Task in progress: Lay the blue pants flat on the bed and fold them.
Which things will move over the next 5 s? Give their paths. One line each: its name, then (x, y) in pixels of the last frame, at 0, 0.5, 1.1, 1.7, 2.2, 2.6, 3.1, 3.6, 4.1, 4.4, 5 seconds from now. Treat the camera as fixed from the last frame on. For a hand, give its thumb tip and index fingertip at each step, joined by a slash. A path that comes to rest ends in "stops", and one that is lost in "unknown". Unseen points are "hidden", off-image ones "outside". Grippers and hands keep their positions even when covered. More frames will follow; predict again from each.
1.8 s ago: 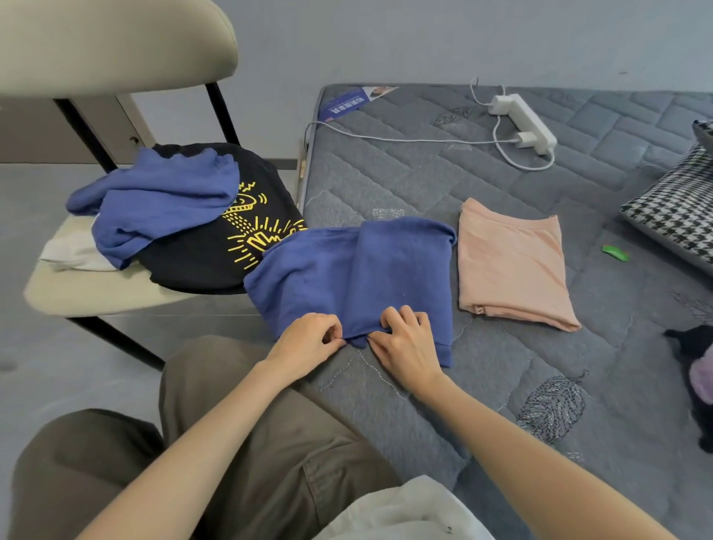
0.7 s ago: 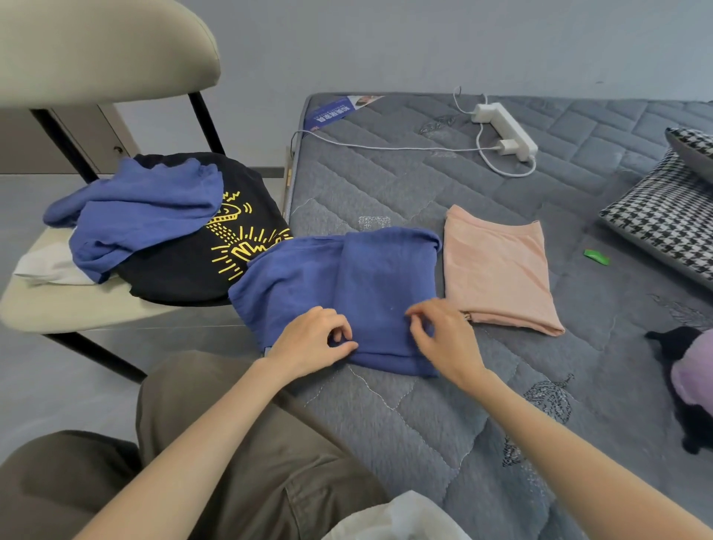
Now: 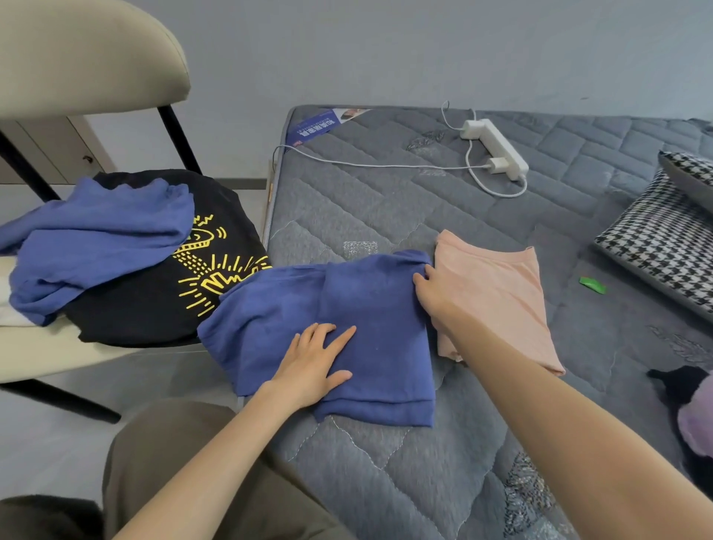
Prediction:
blue pants: (332, 334) (331, 333) (330, 334) (349, 327) (385, 334) (356, 332) (324, 338) (321, 340) (325, 341) (326, 339) (435, 290)
left hand: (349, 365)/(352, 319) (355, 367)/(358, 309) (350, 347)/(335, 305) (378, 335)/(367, 296) (406, 345)/(402, 308) (319, 293)/(326, 283) (289, 302)/(281, 302) (282, 316)/(249, 304) (290, 305)/(264, 315) (290, 295)/(286, 297) (418, 231)/(417, 234)
right hand: (420, 273)/(420, 265) (415, 266)/(420, 249) (378, 299)/(390, 304) (407, 282)/(419, 271) (468, 291)/(474, 272) (375, 285)/(400, 249) (357, 311)/(357, 290) (362, 335)/(366, 314) (352, 305)/(352, 317) (353, 299)/(350, 298) (492, 237)/(481, 238)

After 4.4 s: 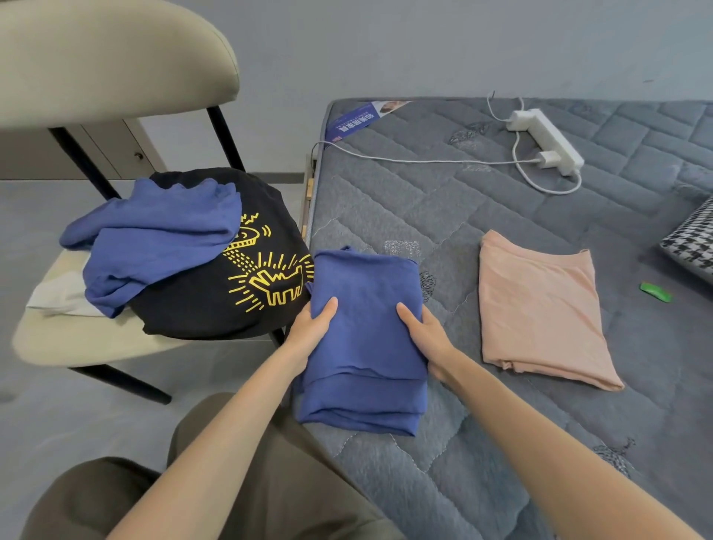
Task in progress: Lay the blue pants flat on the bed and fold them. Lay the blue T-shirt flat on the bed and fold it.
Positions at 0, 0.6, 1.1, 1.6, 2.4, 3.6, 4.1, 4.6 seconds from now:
blue pants: (365, 337) (480, 293) (521, 318) (508, 298) stops
blue T-shirt with embroidered flowers: (156, 234) (156, 234) (156, 234) (156, 234) (156, 234) (167, 234) (152, 227) (190, 211)
left hand: (335, 295)/(330, 297) (469, 235)/(467, 237) (505, 290)/(485, 247) (510, 287)/(496, 260) (419, 239)/(416, 207) (121, 289)/(103, 258) (78, 253)/(82, 237) (24, 176)/(28, 159)
right hand: (397, 301)/(393, 300) (550, 243)/(537, 243) (598, 299)/(616, 290) (549, 294)/(556, 269) (481, 238)/(475, 223) (210, 233)/(210, 221) (202, 181)/(195, 181) (256, 126)/(244, 126)

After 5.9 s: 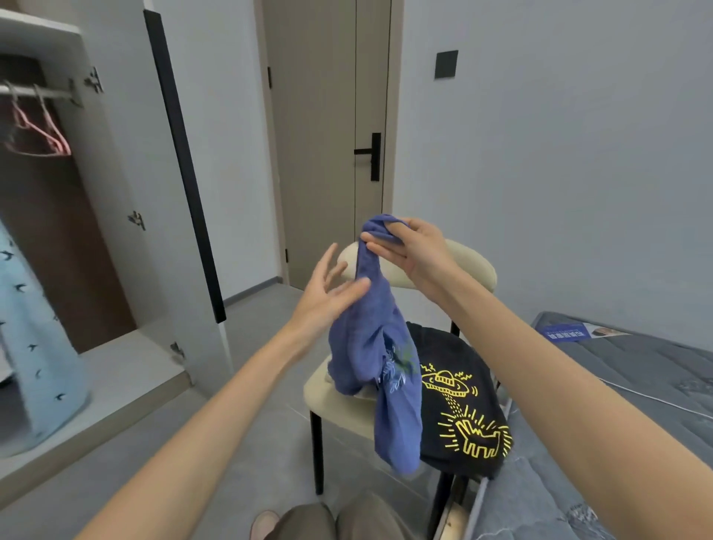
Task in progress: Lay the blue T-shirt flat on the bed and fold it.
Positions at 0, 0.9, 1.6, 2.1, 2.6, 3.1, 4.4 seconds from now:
blue T-shirt with embroidered flowers: (379, 345) (354, 364) (338, 357) (350, 383) (312, 376) (281, 357) (221, 377)
left hand: (364, 279)/(338, 244) (329, 242)/(336, 244) (286, 233)/(290, 244) (320, 269)/(324, 264) (278, 227)/(292, 236) (136, 235)/(154, 243) (48, 240)/(70, 250)
right hand: (386, 223)/(378, 225) (346, 309)/(346, 294) (355, 248)/(352, 247) (335, 254)/(333, 254) (308, 342)/(305, 335) (331, 329)/(339, 337) (300, 249)/(284, 248)

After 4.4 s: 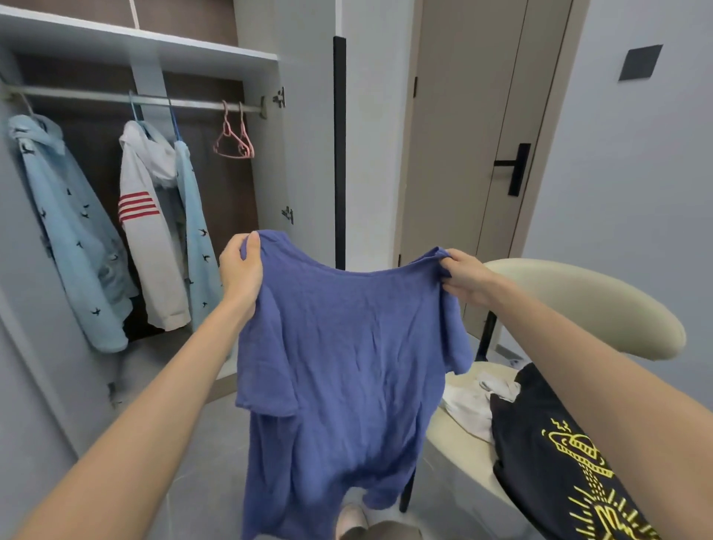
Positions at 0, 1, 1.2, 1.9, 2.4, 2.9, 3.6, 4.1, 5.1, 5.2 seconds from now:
blue T-shirt with embroidered flowers: (345, 373) (502, 412) (599, 504) outside outside outside outside outside outside outside
left hand: (251, 233)/(263, 243) (622, 320)/(642, 333) outside unknown
right hand: (445, 268)/(431, 264) outside/(702, 293) outside unknown

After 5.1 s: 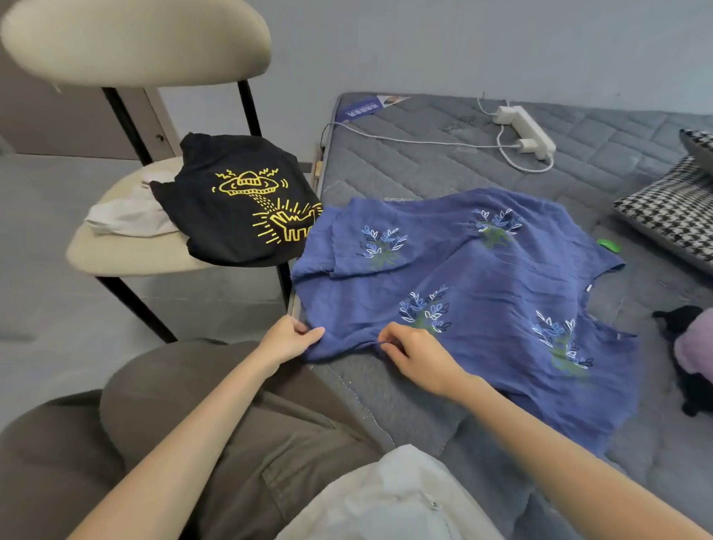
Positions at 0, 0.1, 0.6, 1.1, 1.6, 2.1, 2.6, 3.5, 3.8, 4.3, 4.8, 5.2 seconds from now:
blue T-shirt with embroidered flowers: (462, 284) (461, 285) (450, 292) (451, 290) (430, 278) (425, 273) (398, 254) (431, 276) stops
left hand: (321, 327)/(307, 337) (321, 334)/(306, 348) (274, 308)/(265, 313) (291, 311)/(277, 301) (323, 253)/(304, 239) (332, 239)/(315, 239) (304, 212)/(301, 217) (358, 263)/(358, 239) (358, 269)/(346, 244) (487, 322)/(491, 284) (489, 390)/(515, 368) (514, 411)/(560, 386)
right hand: (385, 345)/(382, 346) (383, 342)/(380, 344) (367, 354)/(365, 357) (369, 327)/(370, 335) (362, 214)/(359, 208) (354, 216)/(362, 209) (352, 163)/(350, 162) (388, 236)/(385, 219) (411, 254)/(409, 233) (555, 328)/(550, 317) (574, 415)/(594, 415) (587, 419)/(585, 396)

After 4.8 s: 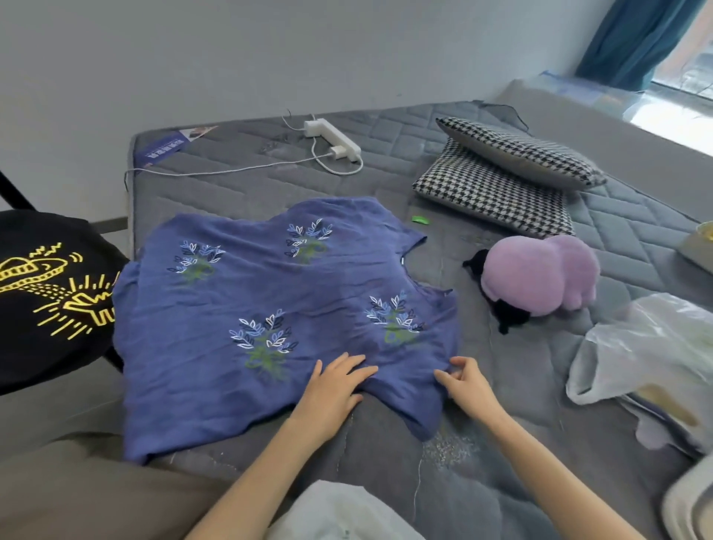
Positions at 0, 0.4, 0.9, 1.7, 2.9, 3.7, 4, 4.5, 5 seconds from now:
left hand: (362, 391)/(377, 359) (386, 400)/(412, 360) (362, 370)/(362, 369) (415, 409)/(406, 368) (345, 360)/(346, 362) (409, 438)/(402, 433) (407, 428)/(400, 424) (391, 420)/(386, 412) (364, 351)/(364, 355)
right hand: (435, 375)/(450, 366) (441, 376)/(435, 356) (422, 365)/(429, 336) (448, 331)/(446, 328) (414, 349)/(418, 339) (492, 399)/(490, 394) (471, 398)/(469, 385) (504, 412)/(487, 411) (456, 337)/(453, 341)

